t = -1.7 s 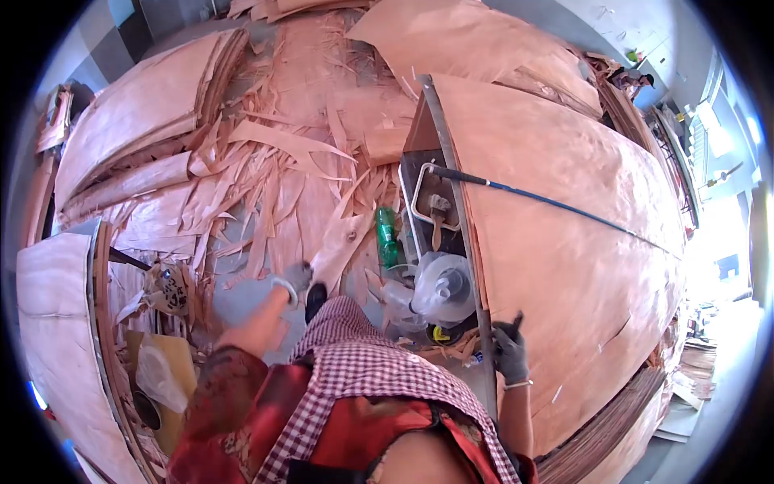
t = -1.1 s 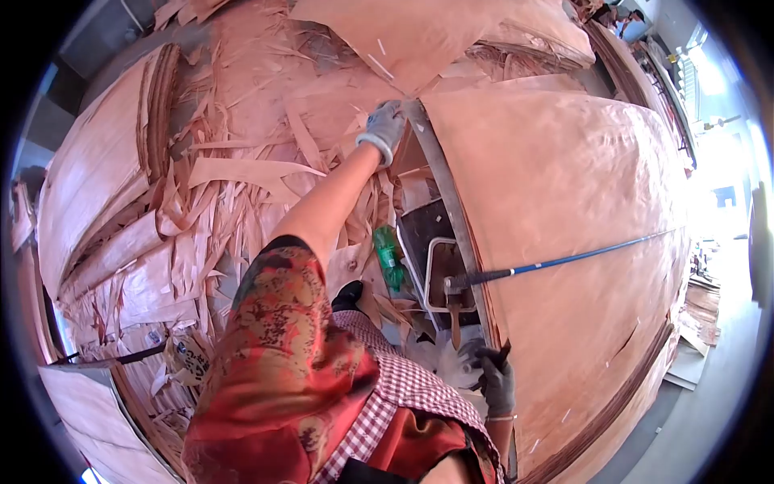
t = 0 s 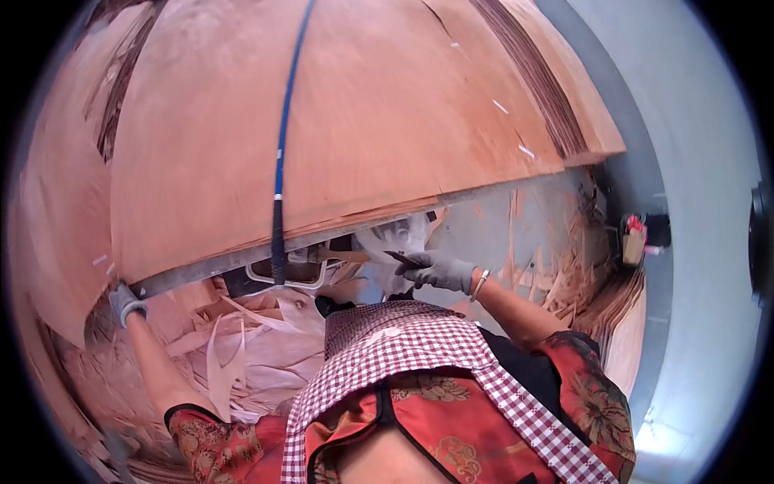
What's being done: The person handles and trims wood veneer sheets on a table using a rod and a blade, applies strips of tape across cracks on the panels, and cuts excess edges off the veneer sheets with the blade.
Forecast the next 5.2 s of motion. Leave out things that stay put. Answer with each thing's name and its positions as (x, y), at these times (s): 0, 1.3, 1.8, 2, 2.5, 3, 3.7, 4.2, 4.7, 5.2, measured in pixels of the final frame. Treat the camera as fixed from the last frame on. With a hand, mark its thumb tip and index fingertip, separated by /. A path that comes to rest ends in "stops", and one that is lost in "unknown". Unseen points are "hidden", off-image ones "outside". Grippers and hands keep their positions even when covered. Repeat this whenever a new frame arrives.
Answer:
dark utility knife: (404, 259) (608, 216) (573, 129) (556, 125) (535, 94) (553, 136) (590, 186) (540, 161) (559, 132) (545, 71)
long veneer edge strip: hidden hidden hidden hidden hidden hidden (563, 156) (517, 125) (497, 118) (497, 118)
left hand: (115, 280)/(115, 289) (541, 164)/(534, 155) (556, 146)/(552, 129) (556, 144)/(552, 128) (556, 143)/(554, 126) stops
right hand: (408, 277)/(401, 274) (607, 224)/(601, 220) (572, 138)/(568, 136) (557, 132)/(553, 131) (537, 99)/(534, 106) (556, 143)/(555, 149) (589, 194)/(584, 187) (541, 169)/(539, 170) (561, 139)/(558, 141) (549, 75)/(547, 79)

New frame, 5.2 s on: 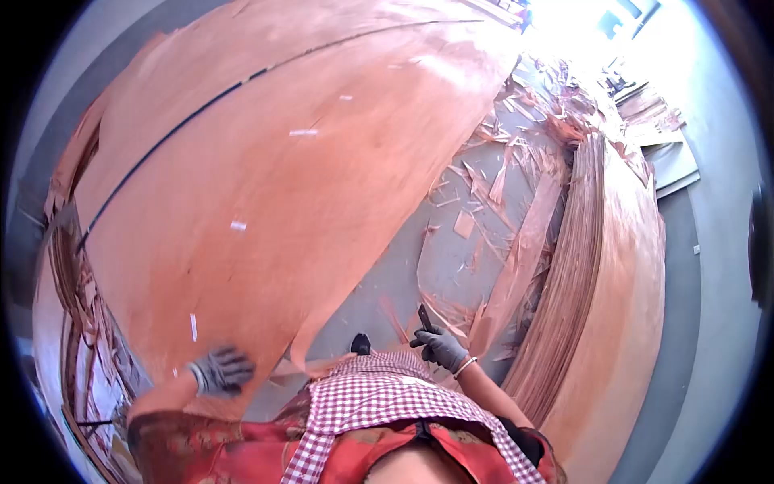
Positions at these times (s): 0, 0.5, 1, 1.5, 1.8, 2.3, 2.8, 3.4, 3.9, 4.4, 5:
dark utility knife: (426, 321) (398, 192) (312, 293) (307, 306) (342, 255) (401, 184) (374, 211) (377, 206) (374, 208) (379, 206) (425, 145)
long veneer edge strip: (317, 321) (317, 321) (300, 306) (300, 314) (320, 293) (367, 236) (383, 207) stops
left hand: (238, 392)/(248, 376) (360, 333)/(359, 340) (305, 330)/(304, 326) (304, 329)/(304, 329) (318, 339)/(320, 338) (379, 250)/(380, 244) (495, 275)/(494, 273) (517, 223)/(515, 223) (530, 236)/(529, 234) (526, 232)/(525, 231) (472, 208)/(473, 209)
right hand: (419, 332)/(417, 335) (416, 203)/(410, 207) (327, 282)/(325, 275) (321, 291)/(316, 287) (354, 243)/(351, 236) (414, 177)/(410, 170) (384, 202)/(377, 198) (387, 199)/(383, 198) (384, 199)/(377, 197) (390, 193)/(381, 195) (436, 140)/(432, 135)

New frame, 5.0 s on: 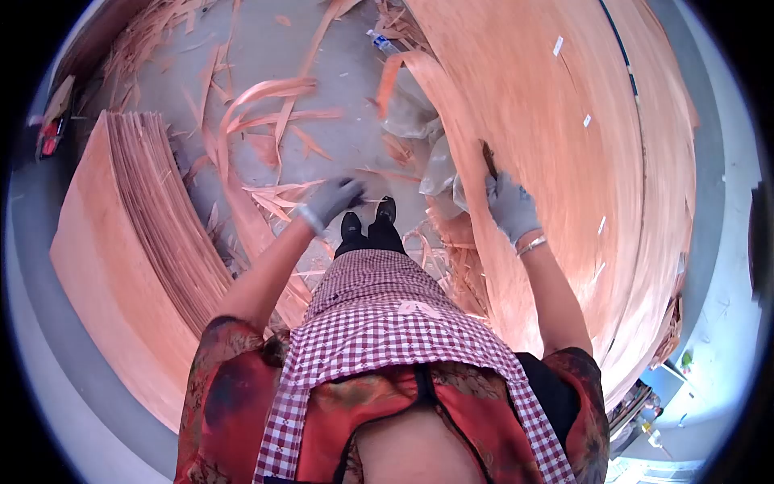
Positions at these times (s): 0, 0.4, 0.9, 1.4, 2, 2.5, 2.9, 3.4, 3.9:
dark utility knife: (489, 161) (498, 190) (505, 217) (517, 288) (523, 320) (529, 345) (528, 327) (529, 359) (531, 381)
long veneer edge strip: (447, 106) (463, 146) (502, 241) (501, 273) (514, 343) (523, 417) stops
left hand: (361, 183)/(360, 193) (458, 124)/(453, 125) (487, 229)/(482, 228) (467, 226)/(469, 225) (497, 306)/(496, 296) (488, 344)/(490, 343) (479, 366)/(480, 365) (498, 368)/(498, 368) (516, 360)/(513, 353)
right hand: (490, 180)/(498, 189) (498, 207)/(508, 212) (506, 236)/(509, 236) (518, 306)/(522, 304) (522, 334)/(527, 333) (527, 359)/(529, 351) (529, 339)/(532, 330) (527, 372)/(531, 368) (528, 391)/(532, 389)

